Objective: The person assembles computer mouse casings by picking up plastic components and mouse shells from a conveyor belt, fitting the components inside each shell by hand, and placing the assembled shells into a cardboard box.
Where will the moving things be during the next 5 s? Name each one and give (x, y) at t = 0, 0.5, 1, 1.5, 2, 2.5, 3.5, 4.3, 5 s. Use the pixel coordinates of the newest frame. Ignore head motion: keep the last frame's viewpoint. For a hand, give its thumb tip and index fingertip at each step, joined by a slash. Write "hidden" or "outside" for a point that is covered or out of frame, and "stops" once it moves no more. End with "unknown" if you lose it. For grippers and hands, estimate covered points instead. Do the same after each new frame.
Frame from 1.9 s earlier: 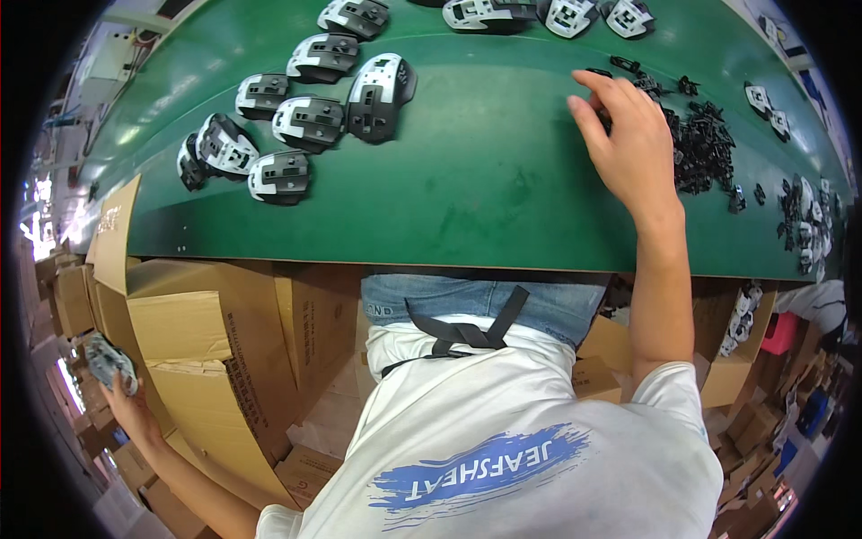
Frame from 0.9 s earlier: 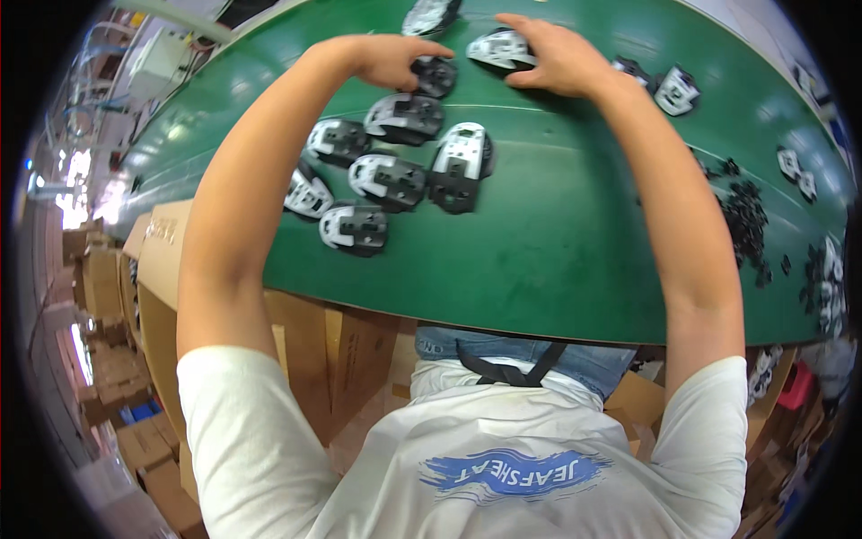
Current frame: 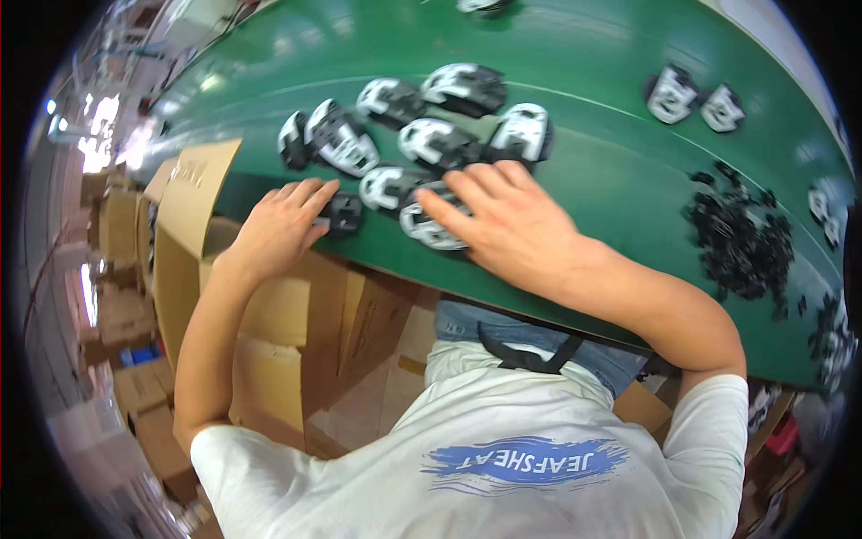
grey and black mouse shell: (438, 220) (457, 207) stops
grey and black mouse shell: (482, 4) (482, 4) outside (610, 147) (617, 261) (622, 279) (618, 294) (618, 315) (613, 315)
small black plastic clip: hidden hidden hidden hidden (691, 282) (663, 298) (623, 307) (614, 308) (603, 313)
left hand: (320, 230)/(332, 189) (358, 106)/(367, 84) outside (595, 72)/(603, 86) (651, 256)/(621, 213) (619, 246)/(621, 233) (594, 252)/(627, 244) (590, 260)/(637, 264) (579, 327)/(605, 274)
right hand: (469, 234)/(432, 191) (515, 242)/(523, 175) (606, 233)/(617, 194) (695, 177)/(698, 162) (670, 280)/(682, 265) (651, 303)/(663, 286) (626, 322)/(638, 293) (645, 311)/(673, 275) (616, 330)/(645, 275)

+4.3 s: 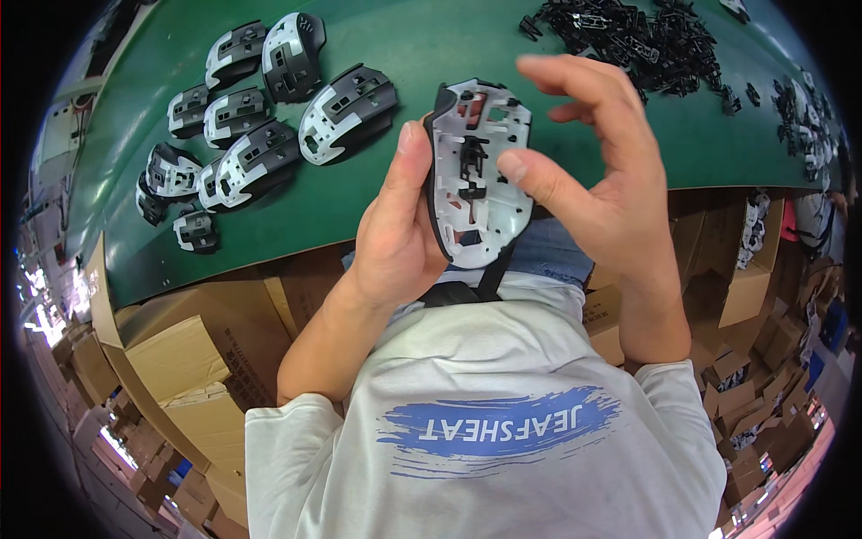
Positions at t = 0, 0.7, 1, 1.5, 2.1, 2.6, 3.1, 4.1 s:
grey and black mouse shell: (478, 172) (474, 177) (504, 268) (507, 300) (459, 171) (464, 149) (453, 152) (130, 442)
small black plastic clip: (471, 167) (460, 182) (459, 178) (459, 172) (458, 166) (459, 149) (447, 155) hidden
left hand: (394, 126)/(477, 99) (449, 214)/(442, 133) (504, 265)/(474, 262) (528, 300)/(451, 298) (451, 189)/(430, 142) (433, 169)/(418, 131) (425, 172)/(411, 135) (138, 442)/(133, 435)
right hand: (520, 150)/(526, 80) (485, 193)/(484, 102) (521, 251)/(532, 220) (532, 273)/(544, 270) (479, 167)/(465, 87) (454, 163)/(482, 63) (470, 168)/(505, 53) (539, 45)/(545, 22)

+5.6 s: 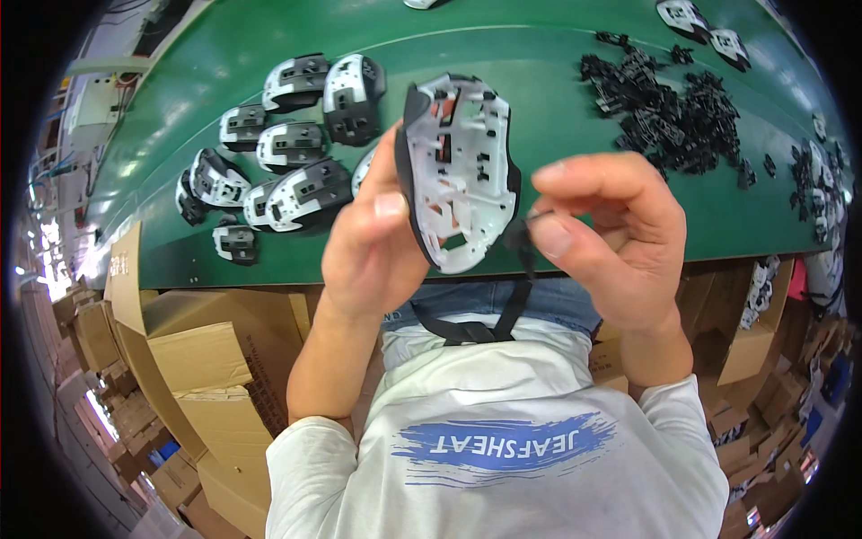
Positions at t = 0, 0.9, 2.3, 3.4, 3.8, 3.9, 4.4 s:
grey and black mouse shell: (457, 172) (534, 216) (546, 254) (527, 227) (530, 218) (537, 255) (490, 301)
small black plastic clip: (521, 240) (551, 221) (554, 257) (521, 239) hidden hidden hidden
left hand: (388, 190)/(435, 98) (510, 233)/(522, 158) (500, 256)/(553, 192) (501, 249)/(499, 205) (495, 240)/(503, 195) (504, 256)/(509, 228) (449, 300)/(437, 309)
right hand: (535, 218)/(540, 166) (563, 210)/(580, 202) (575, 276)/(592, 223) (528, 254)/(549, 182) (528, 242)/(552, 173) (525, 248)/(550, 213) (484, 296)/(491, 277)

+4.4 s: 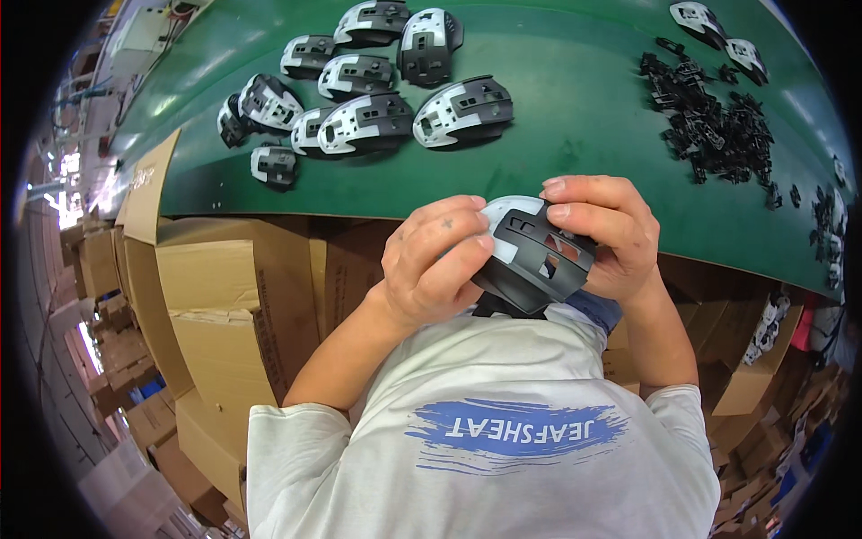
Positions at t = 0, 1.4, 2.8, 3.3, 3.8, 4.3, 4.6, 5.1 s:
grey and black mouse shell: (531, 252) (129, 315) hidden hidden hidden hidden hidden hidden
grey and black mouse shell: hidden outside outside (569, 65) (585, 159) (593, 182) (600, 205) (610, 220)
small black plastic clip: hidden hidden (609, 134) (632, 129) (600, 171) (603, 180) (610, 206) (609, 211)
left hand: (492, 242)/(489, 234) (135, 329)/(126, 315) outside (483, 17)/(566, 31) (545, 95)/(618, 121) (573, 115)/(629, 156) (598, 149)/(631, 161) (625, 193)/(630, 168)
right hand: (532, 236)/(550, 207) (624, 141)/(630, 125) (627, 154)/(630, 138) (636, 146)/(648, 128) (635, 180)/(638, 162) (632, 195)/(636, 177) (634, 236)/(647, 225) (632, 246)/(643, 239)

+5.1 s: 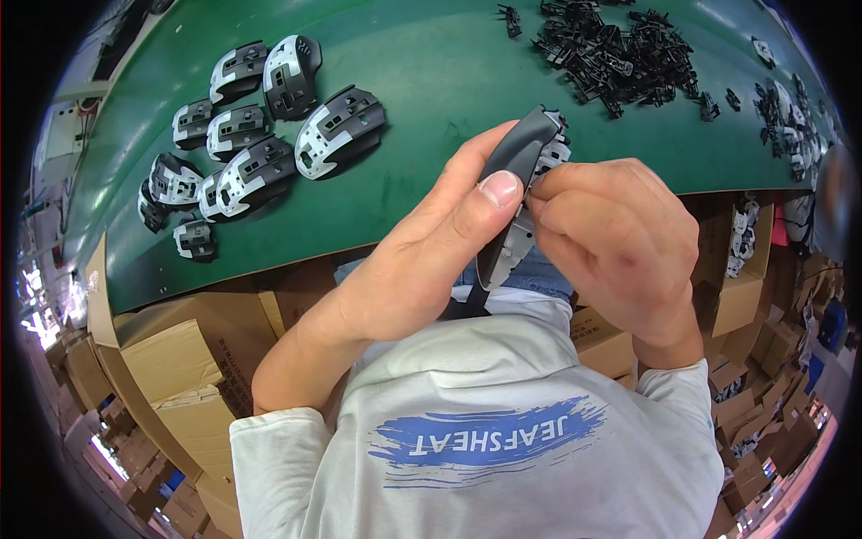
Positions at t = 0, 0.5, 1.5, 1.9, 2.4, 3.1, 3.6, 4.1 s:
grey and black mouse shell: (520, 193) (513, 199) (488, 165) (473, 166) (461, 148) (291, 306) (232, 295) (402, 243)
small black plastic clip: (505, 187) (506, 192) (487, 165) (464, 171) (454, 150) (316, 226) (243, 278) hidden
left hand: (503, 166)/(524, 130) (480, 167)/(519, 137) (470, 190)/(466, 131) (444, 197)/(431, 137) (437, 182)/(421, 112) (271, 307)/(247, 338) (240, 313)/(202, 265) (357, 266)/(340, 258)
right hand: (546, 218)/(552, 208) (541, 205)/(553, 201) (518, 190)/(532, 92) (480, 192)/(490, 100) (472, 179)/(482, 67) (498, 30)/(499, 17) (381, 231)/(325, 118) (390, 225)/(368, 184)

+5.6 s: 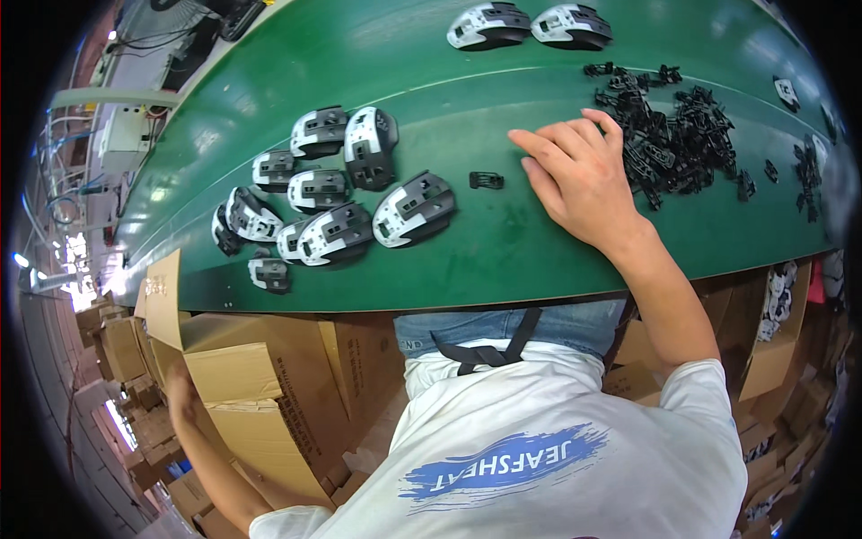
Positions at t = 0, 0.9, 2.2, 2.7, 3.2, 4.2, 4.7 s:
grey and black mouse shell: (488, 26) (436, 32) (517, 243) (528, 249) (534, 255) (529, 266) (552, 262)
small black plastic clip: (486, 179) (577, 160) (516, 266) (528, 274) (534, 284) (526, 286) hidden
left hand: (184, 357)/(192, 356) (448, 37)/(420, 9) (481, 229)/(529, 206) (487, 224)/(548, 207) (501, 235)/(551, 219) (471, 244)/(534, 216) (554, 330)/(504, 196)
right hand: (532, 165)/(523, 142) (571, 178)/(571, 149) (536, 232)/(556, 218) (551, 240)/(573, 229) (555, 246)/(575, 242) (539, 298)/(540, 255) (551, 303)/(545, 269)

